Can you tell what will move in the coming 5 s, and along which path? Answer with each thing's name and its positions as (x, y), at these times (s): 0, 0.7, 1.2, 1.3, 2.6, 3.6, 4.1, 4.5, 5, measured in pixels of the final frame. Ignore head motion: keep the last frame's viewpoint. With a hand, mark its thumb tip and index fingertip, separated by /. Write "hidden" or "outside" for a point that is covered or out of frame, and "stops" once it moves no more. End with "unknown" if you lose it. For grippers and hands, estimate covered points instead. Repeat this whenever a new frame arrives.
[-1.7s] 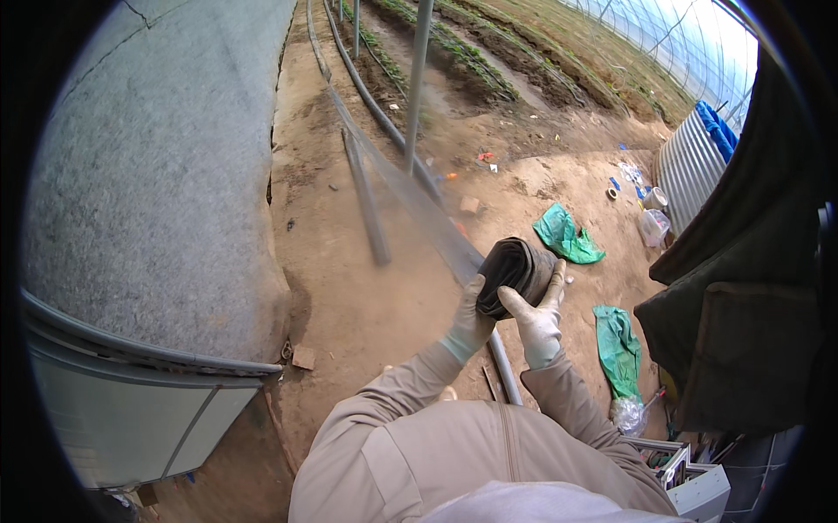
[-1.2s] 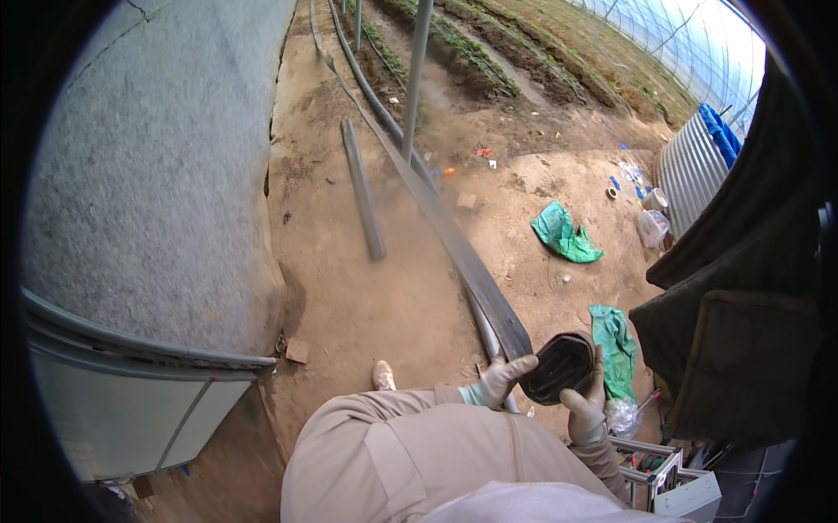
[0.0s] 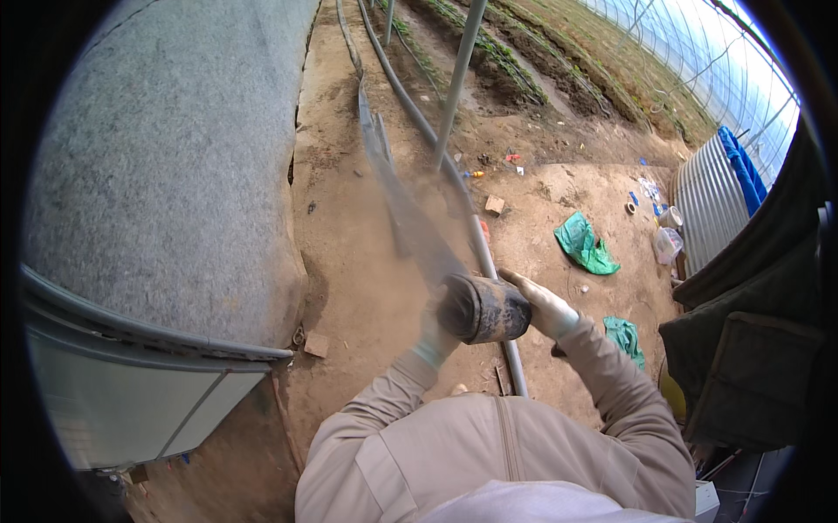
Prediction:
black flat hose roll: (486, 309) (507, 305) (473, 304) (465, 303) (450, 280) (445, 277) (415, 251) (439, 301) (459, 323)
left hand: (444, 286)/(467, 281) (466, 299)/(494, 287) (440, 309)/(430, 288) (442, 316)/(423, 289) (437, 322)/(420, 280) (437, 294)/(426, 269) (422, 277)/(405, 261) (436, 319)/(432, 304) (469, 364)/(439, 318)
right hand: (525, 281)/(498, 274) (526, 327)/(524, 286) (492, 304)/(489, 283) (489, 296)/(480, 283) (479, 252)/(450, 264) (470, 256)/(447, 264) (442, 291)/(451, 222) (471, 330)/(454, 260) (475, 297)/(456, 292)

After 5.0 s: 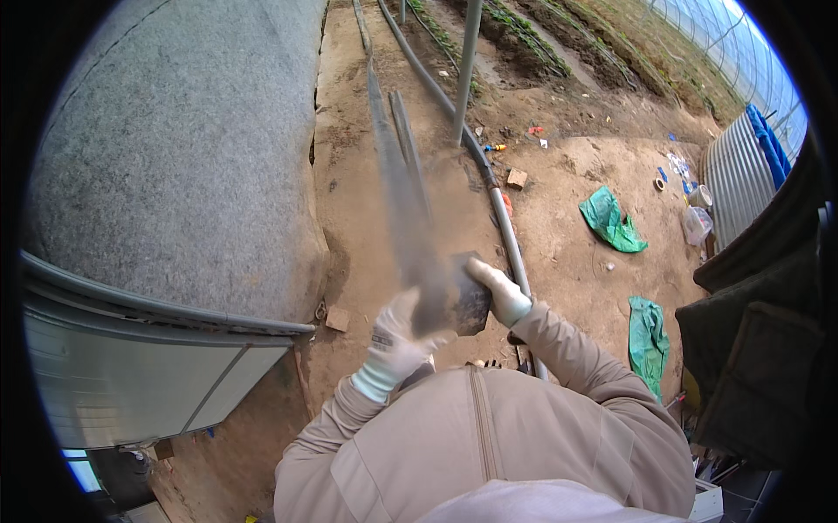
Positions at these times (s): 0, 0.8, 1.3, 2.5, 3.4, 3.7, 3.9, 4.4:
black flat hose roll: (450, 295) (390, 239) (415, 277) (414, 290) (402, 258) (409, 266) (412, 269) (413, 252)
left hand: (454, 338)/(427, 290) (398, 261)/(381, 240) (411, 288)/(396, 269) (407, 325)/(378, 269) (411, 296)/(358, 242) (406, 305)/(369, 242) (418, 294)/(368, 252) (416, 288)/(364, 240)
right hand: (471, 269)/(453, 264) (428, 255)/(427, 226) (430, 303)/(439, 253) (428, 250)/(409, 266) (422, 219)/(390, 216) (414, 238)/(388, 223) (411, 229)/(387, 221) (429, 198)/(395, 216)

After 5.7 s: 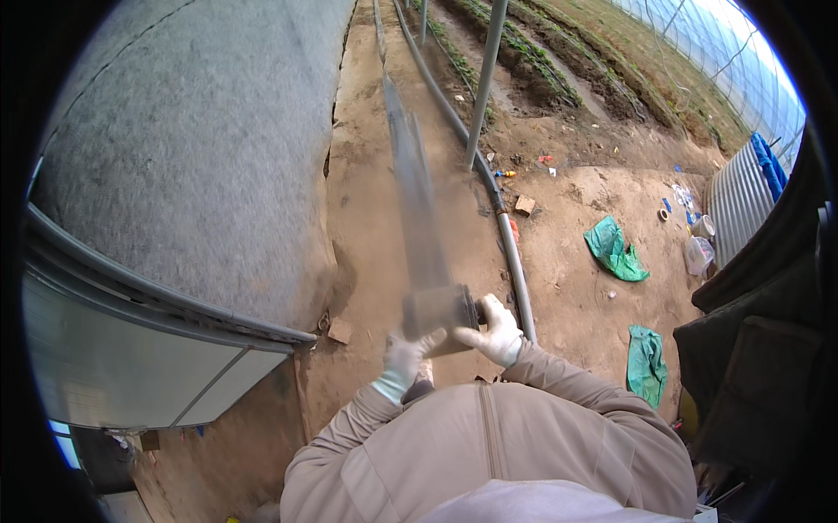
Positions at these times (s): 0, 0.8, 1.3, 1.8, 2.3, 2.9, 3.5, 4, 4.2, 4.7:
black flat hose roll: (440, 318) (449, 311) (441, 288) (429, 255) (401, 227) (439, 281) (440, 248) (391, 222) (393, 226) (447, 321)
left hand: (441, 330)/(433, 318) (430, 321)/(419, 297) (438, 322)/(411, 267) (428, 291)/(395, 242) (373, 241)/(361, 232) (418, 329)/(396, 255) (426, 266)/(408, 228) (403, 248)/(385, 225) (405, 253)/(394, 234) (456, 340)/(451, 321)
right hand: (455, 334)/(473, 312) (464, 279)/(457, 266) (458, 245)/(438, 264) (461, 211)/(426, 216) (413, 264)/(434, 203) (462, 258)/(443, 265) (451, 220)/(437, 235) (430, 257)/(439, 212) (413, 257)/(421, 205) (463, 335)/(479, 318)

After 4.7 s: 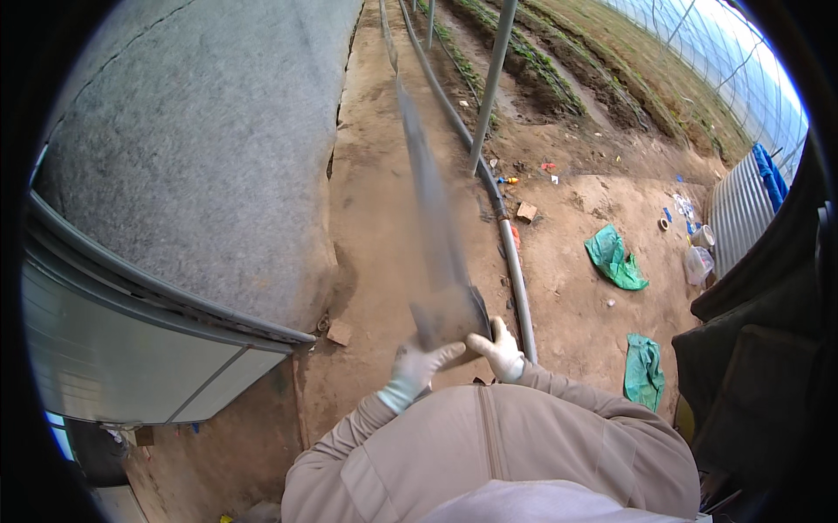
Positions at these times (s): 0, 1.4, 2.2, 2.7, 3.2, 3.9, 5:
black flat hose roll: (450, 324) (451, 305) (463, 341) (424, 301) (453, 340) (439, 390) (425, 397)
left hand: (459, 344)/(455, 325) (444, 314)/(435, 298) (464, 372)/(444, 336) (403, 289)/(407, 287) (448, 334)/(434, 328) (442, 415)/(429, 388) (426, 409)/(415, 404)
right hand: (466, 339)/(482, 323) (485, 262)/(451, 264) (466, 291)/(422, 308) (440, 323)/(454, 276) (469, 333)/(458, 335) (455, 370)/(443, 382) (434, 379)/(431, 394)

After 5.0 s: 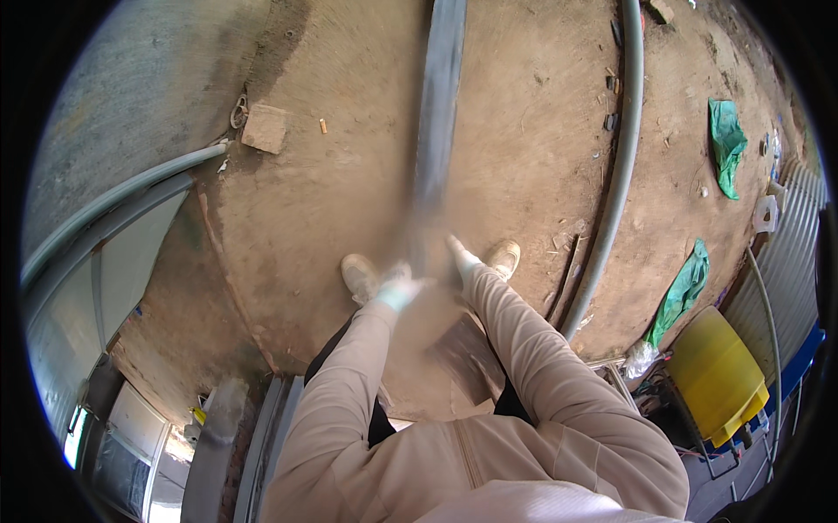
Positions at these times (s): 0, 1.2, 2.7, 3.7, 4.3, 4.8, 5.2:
black flat hose roll: (429, 259) (430, 171) (433, 135) (411, 243) (406, 209) (413, 162) (412, 140)
left hand: (429, 282)/(409, 261) (429, 180)/(403, 168) (412, 117)/(415, 122) (413, 232)/(388, 233) (396, 176)/(398, 185) (408, 173)/(380, 163) (407, 140)/(390, 142)
right hand: (453, 232)/(442, 254) (439, 155)/(450, 150) (451, 137)/(464, 134) (418, 220)/(419, 220) (404, 236)/(439, 202) (413, 143)/(433, 135) (415, 159)/(441, 137)

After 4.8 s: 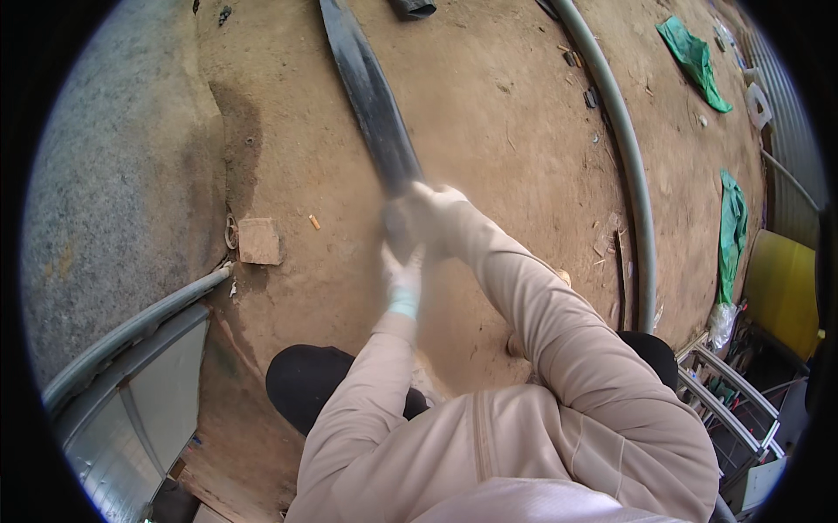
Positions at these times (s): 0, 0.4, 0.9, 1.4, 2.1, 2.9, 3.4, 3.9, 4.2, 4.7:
black flat hose roll: (418, 228) (408, 205) (437, 281) (442, 283) (428, 219) (414, 176) (429, 222) (432, 262) (452, 258) (484, 318)
left hand: (417, 240)/(386, 241) (402, 207)/(388, 216) (436, 276)/(410, 289) (426, 250)/(425, 257) (414, 206)/(389, 220) (410, 185)/(396, 179) (423, 225)/(408, 231) (424, 271)/(419, 272) (475, 301)/(433, 290) (486, 321)/(482, 327)
right hand: (408, 206)/(426, 191) (416, 223)/(436, 190) (446, 278)/(471, 275) (444, 291)/(470, 262) (451, 235)/(458, 212) (432, 186)/(432, 169) (459, 220)/(462, 217) (458, 244)/(468, 242) (480, 248)/(483, 246) (494, 305)/(507, 310)

